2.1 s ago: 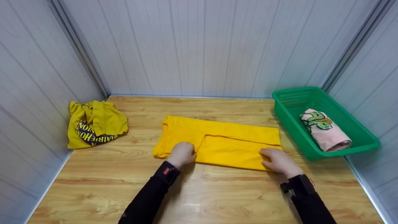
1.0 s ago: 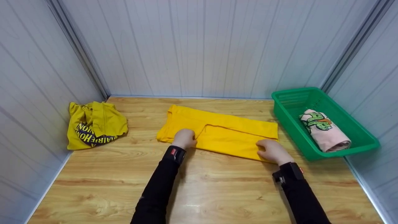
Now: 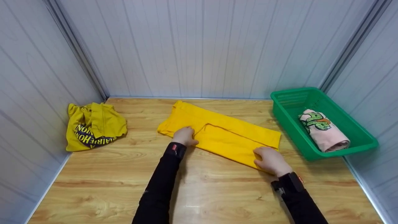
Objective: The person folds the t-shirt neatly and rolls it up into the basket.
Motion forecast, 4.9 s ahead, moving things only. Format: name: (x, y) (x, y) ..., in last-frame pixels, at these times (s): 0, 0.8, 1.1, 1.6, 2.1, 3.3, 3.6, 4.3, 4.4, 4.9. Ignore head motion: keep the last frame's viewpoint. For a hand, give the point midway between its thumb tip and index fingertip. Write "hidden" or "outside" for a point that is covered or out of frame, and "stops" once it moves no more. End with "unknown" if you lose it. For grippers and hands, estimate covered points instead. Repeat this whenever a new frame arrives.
left hand: (193, 139) (195, 135) (196, 139) (209, 148) (219, 161) (215, 155) (213, 153) (210, 148) (210, 147) (211, 141)
right hand: (252, 155) (250, 159) (251, 157) (248, 144) (247, 138) (248, 142) (247, 143) (242, 151) (241, 152) (237, 156)

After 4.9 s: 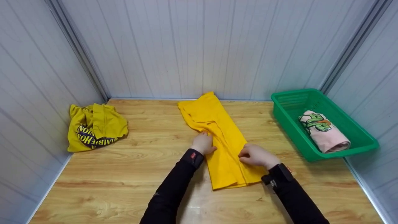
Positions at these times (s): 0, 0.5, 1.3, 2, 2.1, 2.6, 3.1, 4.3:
left hand: (212, 142) (213, 141) (214, 141) (214, 157) (214, 159) (213, 161) (212, 159) (212, 155)
right hand: (238, 157) (234, 160) (234, 154) (235, 143) (235, 144) (236, 145) (238, 147) (240, 149)

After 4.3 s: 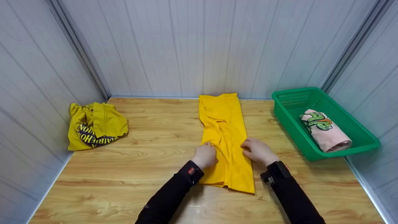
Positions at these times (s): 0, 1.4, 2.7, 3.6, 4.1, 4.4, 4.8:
left hand: (213, 154) (208, 161) (200, 175) (200, 173) (198, 172) stops
right hand: (240, 148) (247, 161) (251, 182) (251, 178) (253, 175) (252, 174) (255, 171)

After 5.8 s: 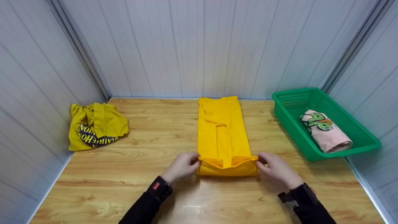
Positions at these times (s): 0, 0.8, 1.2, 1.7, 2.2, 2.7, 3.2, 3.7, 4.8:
left hand: (198, 162) (196, 157) (196, 157) (195, 155) (198, 155) (208, 168) (208, 172) (204, 171) (202, 170)
right hand: (255, 162) (253, 157) (252, 157) (252, 157) (248, 158) (239, 169) (239, 173) stops

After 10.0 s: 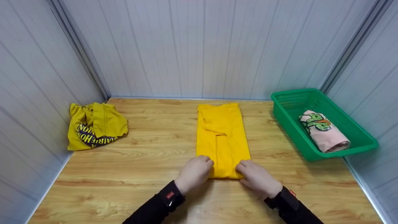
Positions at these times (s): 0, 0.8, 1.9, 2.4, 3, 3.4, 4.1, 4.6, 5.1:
left hand: (207, 167) (205, 172) (204, 171) (202, 174) (202, 172) (204, 167) stops
right hand: (237, 175) (237, 174) (238, 171) (238, 174) (239, 172) (239, 168) (240, 166) (239, 164) (235, 166)

